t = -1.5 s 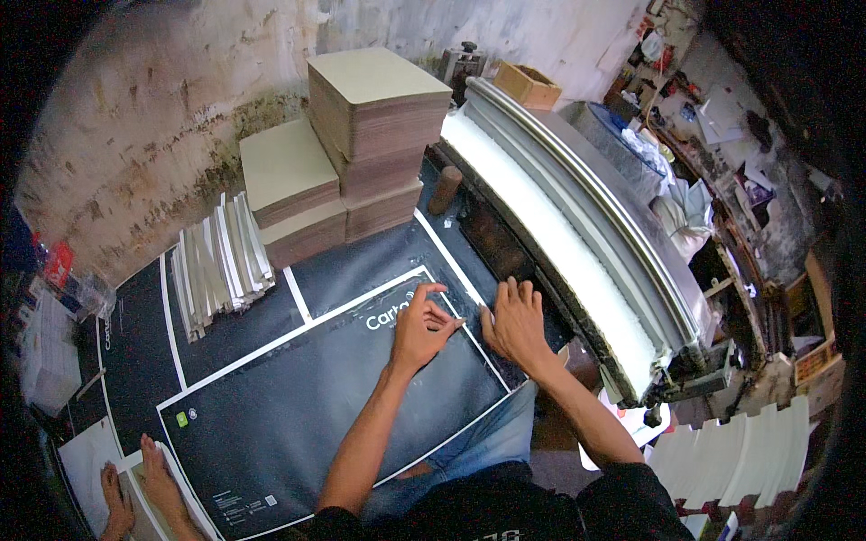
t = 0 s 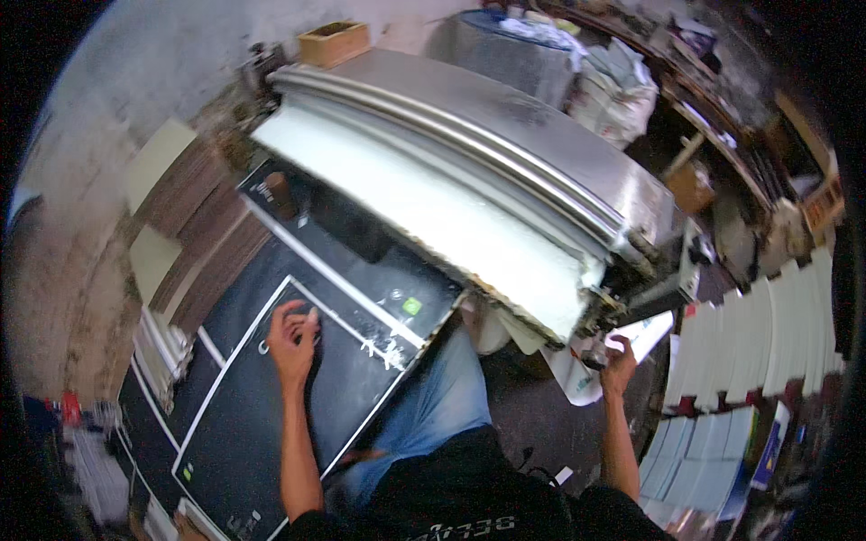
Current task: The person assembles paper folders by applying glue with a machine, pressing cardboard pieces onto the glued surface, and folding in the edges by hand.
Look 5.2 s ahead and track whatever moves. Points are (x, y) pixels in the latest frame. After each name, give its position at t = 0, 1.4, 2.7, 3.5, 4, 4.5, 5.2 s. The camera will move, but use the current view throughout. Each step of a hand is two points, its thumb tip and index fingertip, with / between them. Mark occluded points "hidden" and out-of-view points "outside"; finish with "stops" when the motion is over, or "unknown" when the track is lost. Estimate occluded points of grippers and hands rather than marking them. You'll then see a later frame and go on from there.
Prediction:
white printed cover sheet: (609, 356) (503, 91) (474, 87) (265, 198) (219, 432) (278, 402) (261, 410)
left hand: (314, 313)/(304, 303) (393, 126)/(387, 160) (445, 167)/(450, 146) (217, 272)/(146, 281) (172, 449)/(132, 412) (299, 455)/(272, 416) (285, 441)/(262, 411)
right hand: (605, 348)/(613, 337) (471, 110)/(478, 84) unknown

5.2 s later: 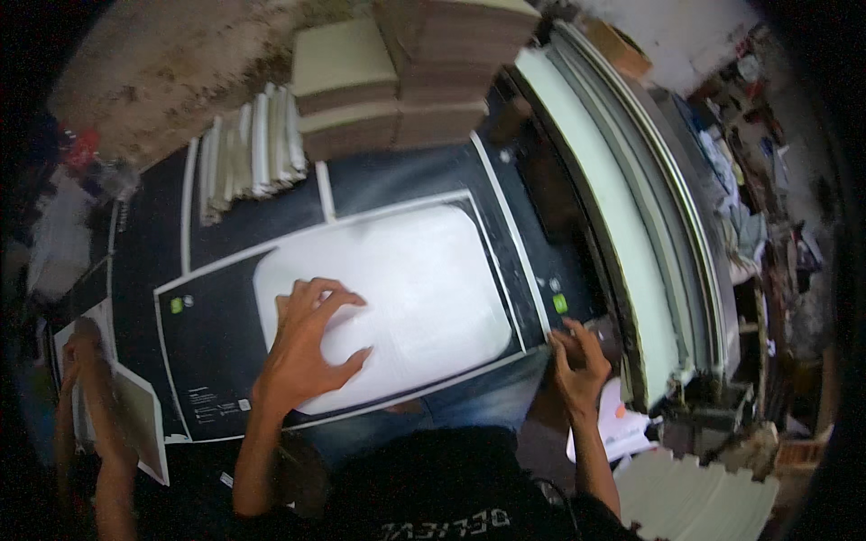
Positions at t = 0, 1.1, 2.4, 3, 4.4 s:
white printed cover sheet: (384, 307) (353, 323) stops
grey cardboard panel: hidden (352, 224) (325, 320) stops
left hand: (361, 350)/(360, 302) (217, 206)/(218, 154) (329, 378)/(282, 334) (329, 379)/(282, 335) (379, 311)/(343, 266)
right hand: (555, 341)/(566, 323) (443, 297)/(457, 244) (386, 354)/(393, 336) stops

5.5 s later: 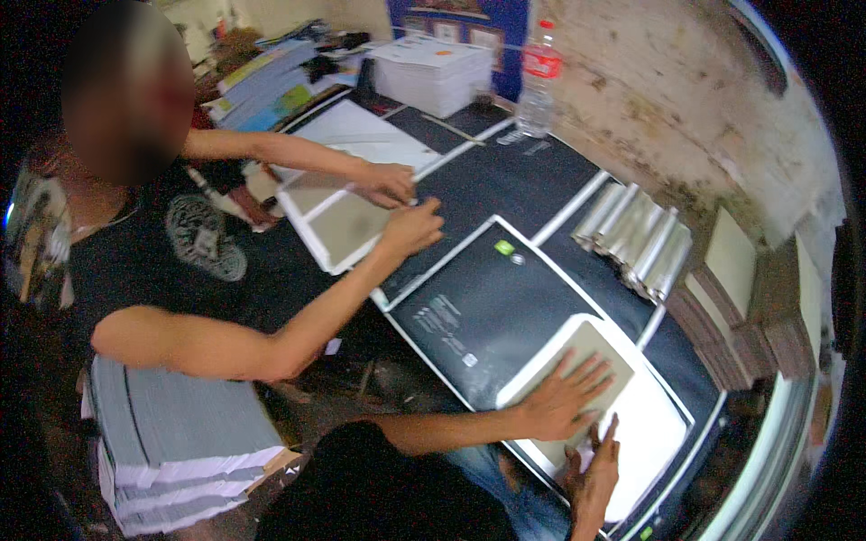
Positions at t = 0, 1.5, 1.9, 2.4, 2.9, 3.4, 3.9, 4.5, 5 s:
grey cardboard panel: (568, 385) (536, 368) stops
grey cardboard panel: hidden hidden (657, 419) (610, 427) (607, 428) stops
left hand: (592, 416)/(609, 372) (559, 388)/(575, 349) (611, 419)/(622, 390) (553, 450)/(578, 406) (546, 453)/(574, 408) (547, 451)/(592, 384) (537, 452)/(605, 376) (535, 448)/(604, 377) (532, 435)/(600, 370)

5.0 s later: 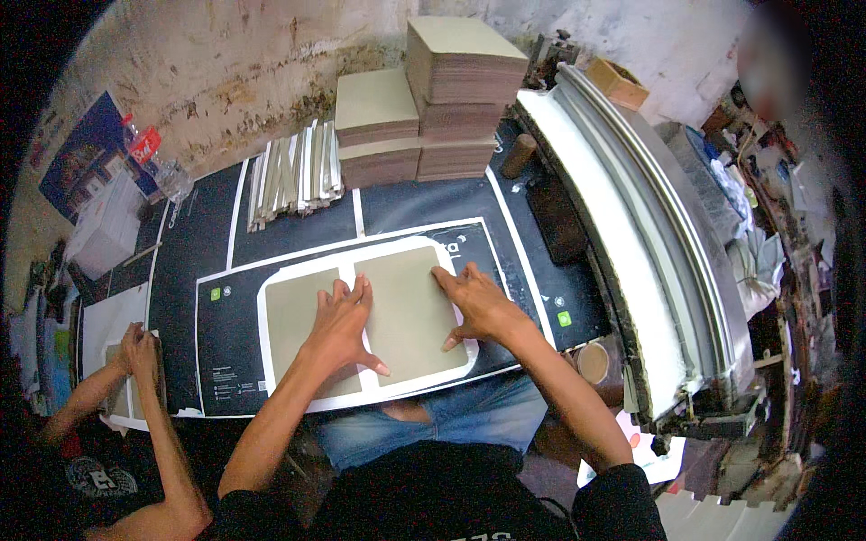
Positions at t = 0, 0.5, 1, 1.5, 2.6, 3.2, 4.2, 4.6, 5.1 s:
left hand: (374, 376)/(361, 283) (367, 368)/(354, 282) (361, 357)/(353, 290) (369, 363)/(360, 268) (392, 374)/(368, 283) (394, 379)/(371, 287) unknown
right hand: (455, 345)/(437, 274) outside (521, 386)/(532, 361) (480, 302)/(479, 295) (441, 362)/(459, 285) (521, 253)/(548, 241) (526, 238)/(550, 218) (517, 221)/(535, 204) (502, 277)/(510, 251)

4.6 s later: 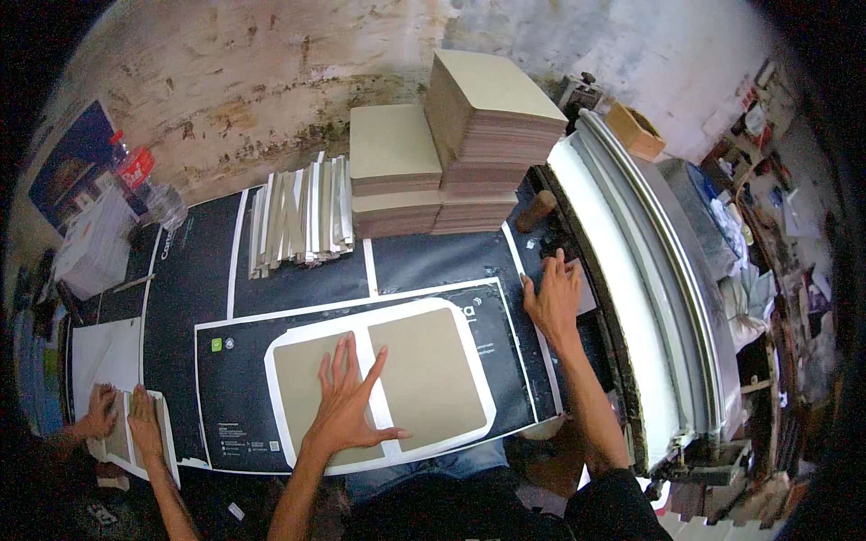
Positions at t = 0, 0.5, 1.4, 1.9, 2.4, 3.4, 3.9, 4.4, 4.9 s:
narrow cardboard spine strip: hidden hidden (199, 234) (431, 360) (402, 385) (376, 395) stops
left hand: (409, 441)/(384, 351) (294, 242)/(274, 229) (208, 270)/(205, 265) (418, 427)/(419, 416) (366, 373)/(360, 345) (382, 385)/(371, 342) stops
right hand: (531, 278)/(550, 261) (514, 335)/(523, 310) (508, 336)/(517, 317) (436, 406)/(426, 396) (408, 414)/(409, 404) (392, 418)/(396, 415) (392, 420)/(396, 416) (399, 423)/(412, 419) (397, 440)/(411, 423)

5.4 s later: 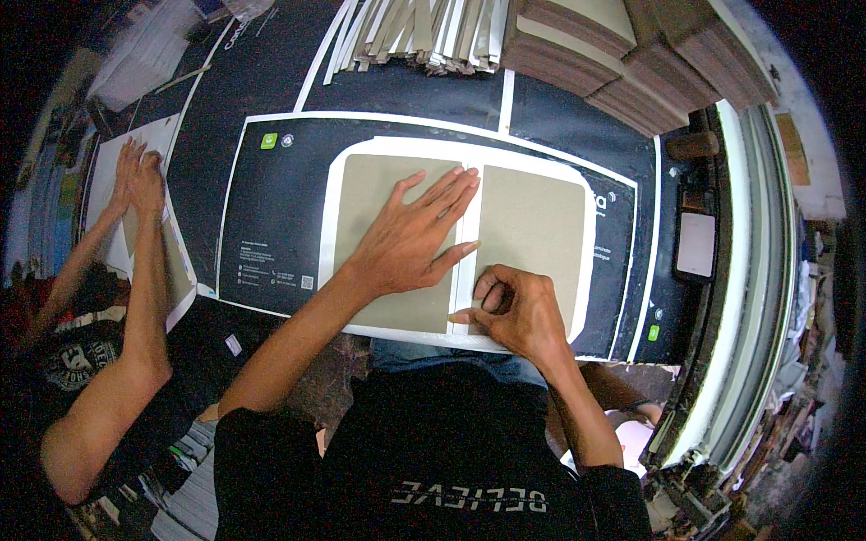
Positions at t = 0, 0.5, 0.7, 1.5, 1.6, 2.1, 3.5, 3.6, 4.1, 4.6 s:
narrow cardboard spine strip: (459, 249) (471, 249) (480, 248) (483, 264) stops
left hand: (470, 246)/(475, 182) (463, 242)/(467, 181) (463, 245)/(468, 183) (470, 242)/(470, 180) (466, 243)/(466, 180) (461, 243)/(465, 184) (556, 214)/(560, 176) (557, 214)/(561, 176) (560, 193)/(565, 179) (560, 190)/(577, 173)
right hand: (460, 317)/(488, 301) (452, 321)/(479, 291) (455, 324)/(482, 291) (645, 232)/(684, 220) (638, 235)/(678, 225) (605, 247)/(618, 228) (550, 250)/(587, 202) (560, 245)/(586, 202) (576, 197)/(577, 187) (575, 196)/(576, 184)

